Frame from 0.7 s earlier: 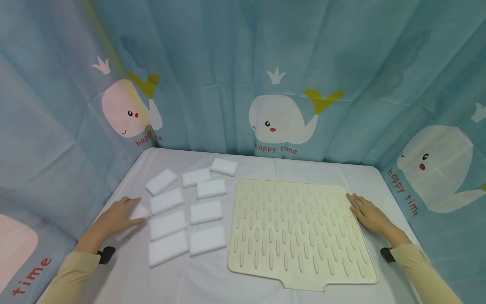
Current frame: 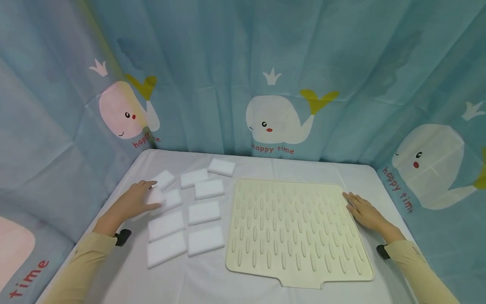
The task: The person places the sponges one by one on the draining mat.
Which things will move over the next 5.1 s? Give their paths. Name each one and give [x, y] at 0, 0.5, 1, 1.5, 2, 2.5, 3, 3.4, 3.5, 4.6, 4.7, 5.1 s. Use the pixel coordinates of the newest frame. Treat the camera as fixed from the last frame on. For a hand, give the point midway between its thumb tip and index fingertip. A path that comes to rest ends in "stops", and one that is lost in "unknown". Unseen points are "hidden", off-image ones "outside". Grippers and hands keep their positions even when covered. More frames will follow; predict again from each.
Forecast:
white rectangular sponge: [153, 198] [177, 188] [202, 184] [224, 187] [239, 187] [249, 185] stops
left hand: [151, 195] [176, 189] [204, 187] [224, 189] [240, 188] [251, 187] [257, 187] [253, 184] [251, 182] [219, 165] stops

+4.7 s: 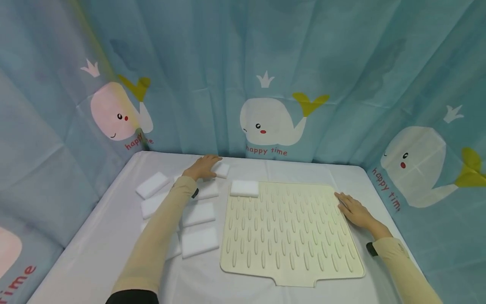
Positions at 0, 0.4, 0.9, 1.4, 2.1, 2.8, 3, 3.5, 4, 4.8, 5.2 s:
white rectangular sponge: [219, 170] [218, 169] [217, 168] [216, 163] [220, 160] [225, 169] [227, 173] [235, 182] [242, 194] [245, 205] [245, 205]
left hand: [213, 167] [211, 167] [208, 165] [206, 162] [210, 159] [216, 170] [218, 174] [226, 184] [234, 196] [239, 208] [237, 208]

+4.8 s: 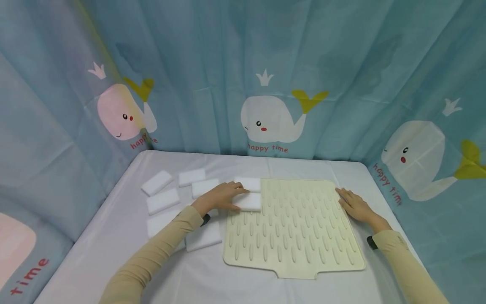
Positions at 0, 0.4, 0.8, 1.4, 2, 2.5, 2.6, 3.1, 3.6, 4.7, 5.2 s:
white rectangular sponge: [156, 182] [156, 182] [156, 182] [156, 182] [156, 182] [156, 182] [161, 180] [161, 180] [164, 177] [191, 175] [207, 183]
left hand: [240, 203] [239, 204] [228, 199] [198, 186] [169, 178] [156, 180] [154, 180] [153, 183] [156, 179] [183, 177] [201, 184]

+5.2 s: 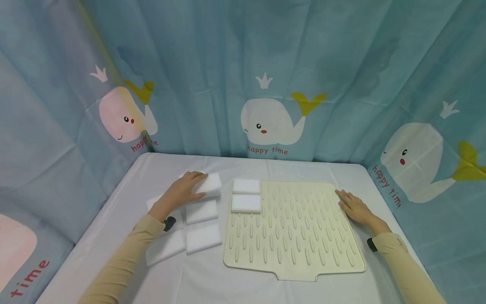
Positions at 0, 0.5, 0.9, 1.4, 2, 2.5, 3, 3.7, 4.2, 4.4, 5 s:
white rectangular sponge: [207, 184] [222, 199] [233, 205] [244, 218] [246, 224] stops
white rectangular sponge: [204, 238] [204, 238] [204, 238] [204, 238] [204, 238] [204, 238] [204, 238] [207, 237] [224, 239] [235, 245] [245, 249]
left hand: [201, 186] [216, 200] [226, 207] [238, 221] [240, 227] [233, 225] [213, 234] [207, 237] [225, 241] [235, 247] [248, 251]

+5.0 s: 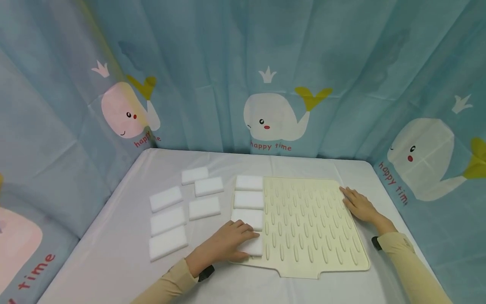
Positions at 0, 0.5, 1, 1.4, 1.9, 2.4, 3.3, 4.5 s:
white rectangular sponge: [168, 242] [168, 242] [168, 242] [168, 242] [168, 242] [176, 236] [189, 228] [228, 204]
left hand: [250, 248] [241, 242] [201, 240] [178, 247] [175, 243] [176, 244] [193, 230] [232, 207]

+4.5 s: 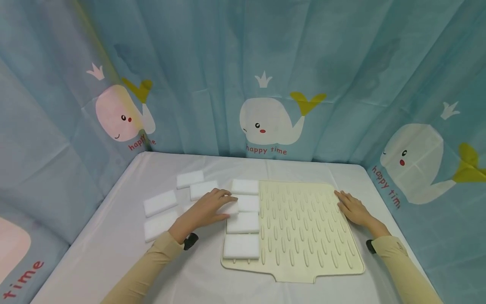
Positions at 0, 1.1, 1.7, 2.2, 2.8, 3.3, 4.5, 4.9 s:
white rectangular sponge: [226, 209] [263, 194] [274, 186] [278, 188] stops
left hand: [228, 211] [266, 196] [276, 188] [280, 189] [284, 192] [278, 188] [232, 175] [212, 175]

